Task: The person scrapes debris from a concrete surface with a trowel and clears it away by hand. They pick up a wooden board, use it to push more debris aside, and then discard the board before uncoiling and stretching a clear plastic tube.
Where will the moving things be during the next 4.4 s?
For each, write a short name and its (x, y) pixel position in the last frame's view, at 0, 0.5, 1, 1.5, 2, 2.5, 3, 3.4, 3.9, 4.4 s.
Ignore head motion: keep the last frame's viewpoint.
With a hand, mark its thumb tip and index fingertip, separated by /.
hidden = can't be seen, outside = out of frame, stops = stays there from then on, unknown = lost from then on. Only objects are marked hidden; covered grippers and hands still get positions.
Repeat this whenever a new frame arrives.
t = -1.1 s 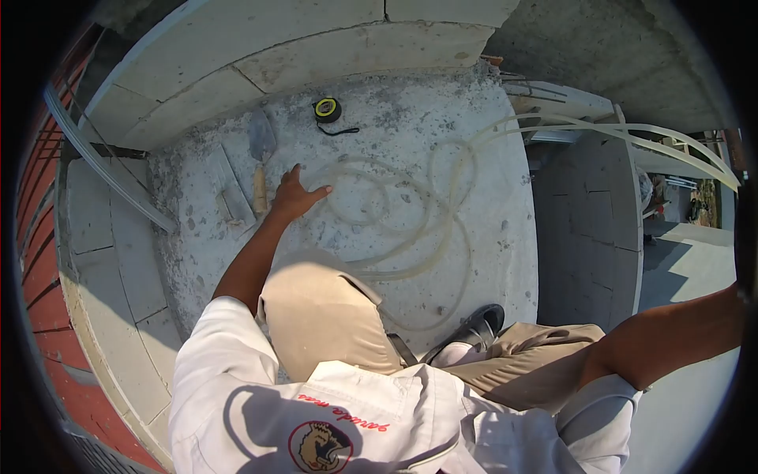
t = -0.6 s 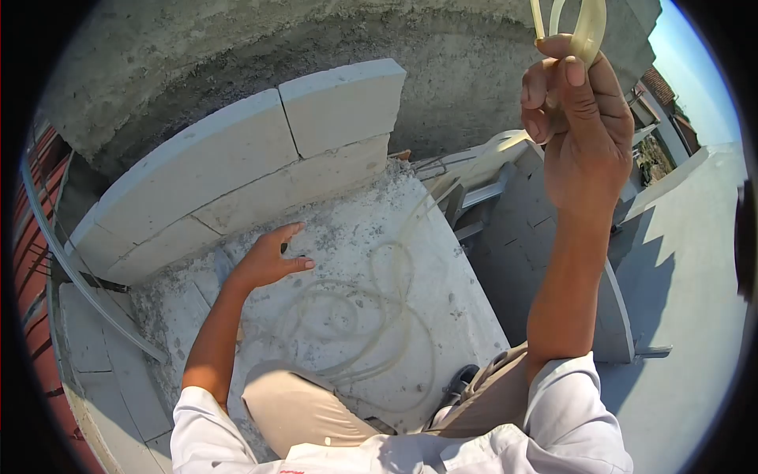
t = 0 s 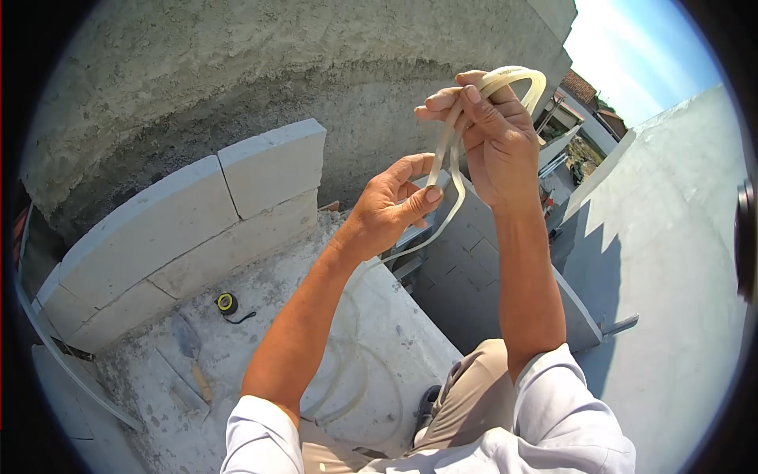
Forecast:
clear plastic tube: (448, 201) (398, 179) (385, 163) (395, 166) (393, 172) stops
left hand: (439, 179)/(443, 180) (403, 174)/(408, 206) (382, 162)/(401, 193) (396, 170)/(423, 173) (397, 176)/(420, 186) stops
right hand: (478, 90)/(457, 78) (527, 21)/(488, 22) outside/(445, 8) outside outside outside outside outside outside outside

